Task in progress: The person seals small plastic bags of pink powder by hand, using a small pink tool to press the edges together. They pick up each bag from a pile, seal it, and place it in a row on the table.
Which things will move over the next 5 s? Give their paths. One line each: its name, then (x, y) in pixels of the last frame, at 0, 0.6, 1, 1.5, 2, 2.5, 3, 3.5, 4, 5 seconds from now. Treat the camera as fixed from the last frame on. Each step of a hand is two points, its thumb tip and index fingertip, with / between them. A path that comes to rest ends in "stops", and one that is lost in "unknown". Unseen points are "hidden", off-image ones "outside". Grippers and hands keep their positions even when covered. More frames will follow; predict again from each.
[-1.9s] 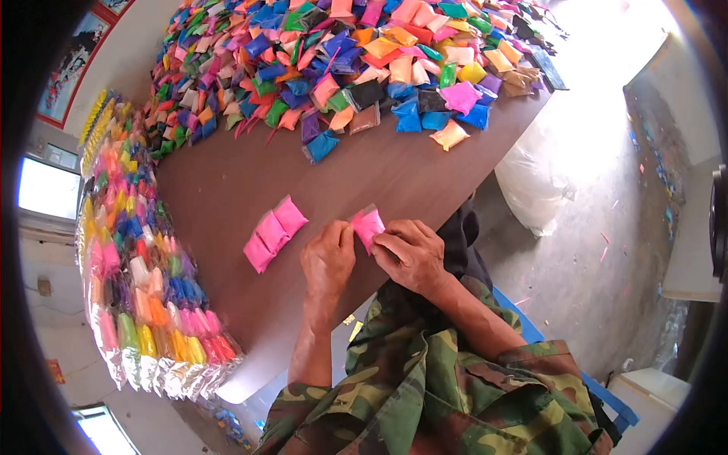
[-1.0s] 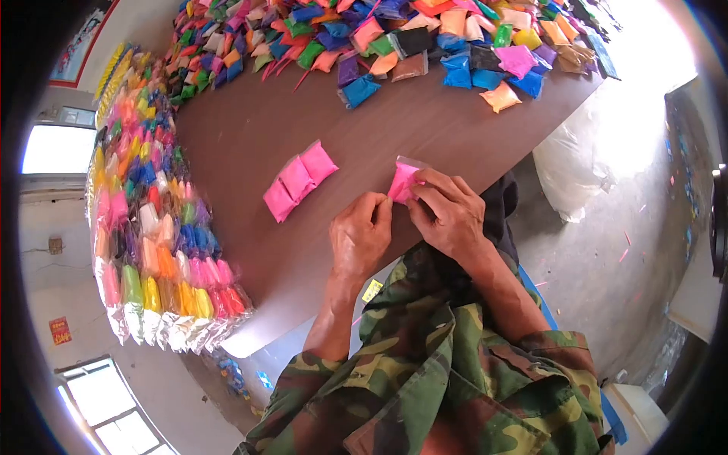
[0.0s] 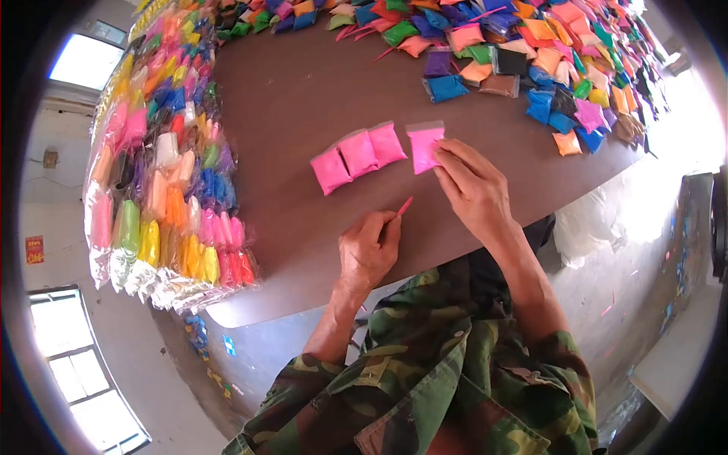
small bag of pink powder: (425, 147) (379, 141) (380, 139) stops
small bag of pink powder: hidden hidden hidden hidden hidden (600, 2) (594, 72) (526, 133) (498, 184) (492, 179)
right hand: (443, 168)/(440, 154) (405, 159)/(390, 144) (402, 165)/(387, 147) (443, 147)/(437, 132) (613, 33)/(605, 20) (607, 16)/(604, 5) (611, 71)/(589, 60) (528, 126)/(509, 116) (494, 176)/(480, 170) (482, 195)/(501, 161)

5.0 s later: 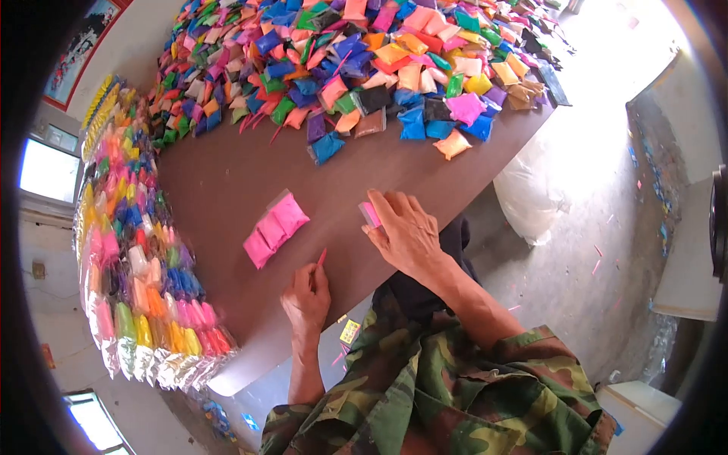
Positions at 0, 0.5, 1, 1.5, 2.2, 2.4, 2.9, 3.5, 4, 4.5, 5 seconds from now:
small bag of pink powder: (373, 214) (402, 228) (386, 257) (383, 269) (382, 283) (387, 279) (384, 278) (386, 287) (383, 298) (376, 294) (383, 283)
left hand: (319, 269)/(316, 269) (319, 269)/(316, 267) (380, 274)/(373, 262) (376, 280)/(370, 278) (372, 280)/(372, 281) (383, 287)/(382, 275) (379, 288)/(376, 289) (387, 304)/(387, 300) (379, 314)/(378, 312) (373, 308)/(368, 301) (378, 296)/(373, 292)
right hand: (370, 229)/(376, 195) (390, 237)/(393, 224) (386, 253)/(365, 247) (384, 275)/(378, 266) (383, 281)/(381, 279) (391, 276)/(386, 279) (388, 273)/(382, 274) (395, 276)/(386, 277) (388, 295)/(377, 288) (378, 295)/(371, 288) (388, 282)/(380, 282)

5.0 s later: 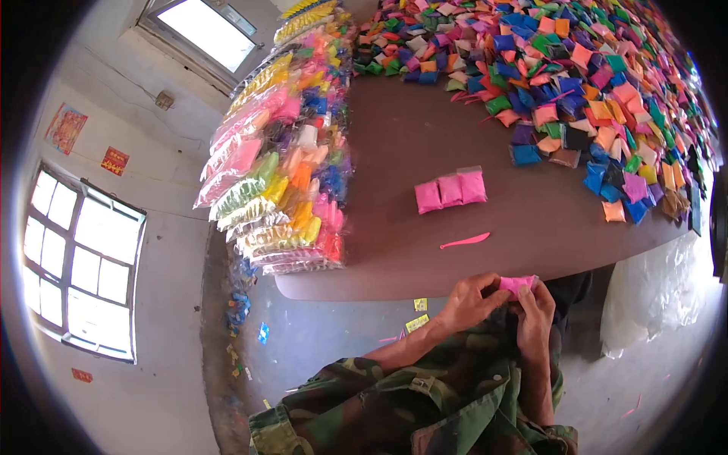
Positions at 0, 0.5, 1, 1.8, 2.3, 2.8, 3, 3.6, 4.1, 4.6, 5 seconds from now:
right hand: (525, 285)/(517, 282) (524, 288)/(519, 285) (521, 291)/(517, 289) (513, 292)/(510, 289) (521, 291)/(519, 284) (521, 289)/(519, 281) (524, 287)/(521, 280) (515, 291)/(515, 285) (514, 295)/(512, 291) (516, 291)/(514, 286) (514, 287)/(508, 285)

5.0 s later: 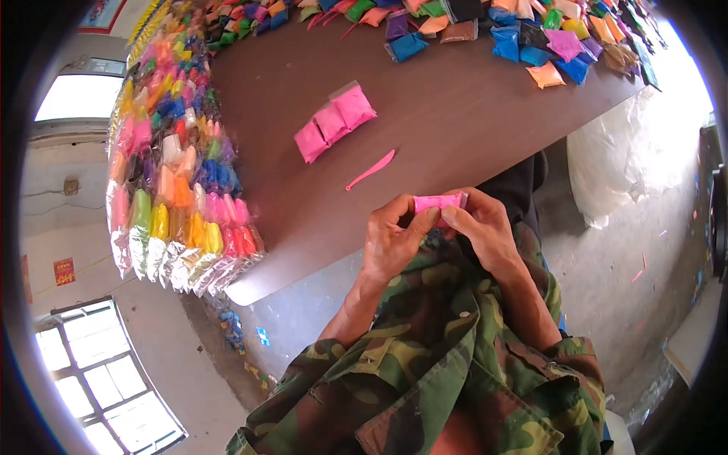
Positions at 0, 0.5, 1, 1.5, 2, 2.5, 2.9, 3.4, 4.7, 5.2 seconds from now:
thin pink plastic tool: (372, 169) (372, 169) (372, 169) (372, 169) (372, 169) (372, 169) (372, 169) (372, 169) (386, 164) (421, 154)
small bag of pink powder: (439, 205) (441, 207) (436, 200) (429, 191) (445, 204) (452, 209) (455, 206) (451, 197) (453, 145) (453, 144)
left hand: (436, 212)/(431, 212) (433, 208)/(430, 209) (436, 206)/(431, 197) (424, 198)/(422, 191) (439, 212)/(435, 205) (449, 209)/(444, 203) (451, 211)/(447, 205) (442, 207)/(439, 204) (378, 170)/(376, 166) (413, 164)/(410, 157)
right hand: (445, 207)/(439, 204) (450, 207)/(443, 206) (443, 203)/(438, 197) (439, 204)/(433, 192) (453, 211)/(450, 209) (453, 214)/(448, 203) (459, 211)/(452, 205) (455, 204)/(448, 193) (462, 179)/(457, 144) (464, 179)/(459, 151)

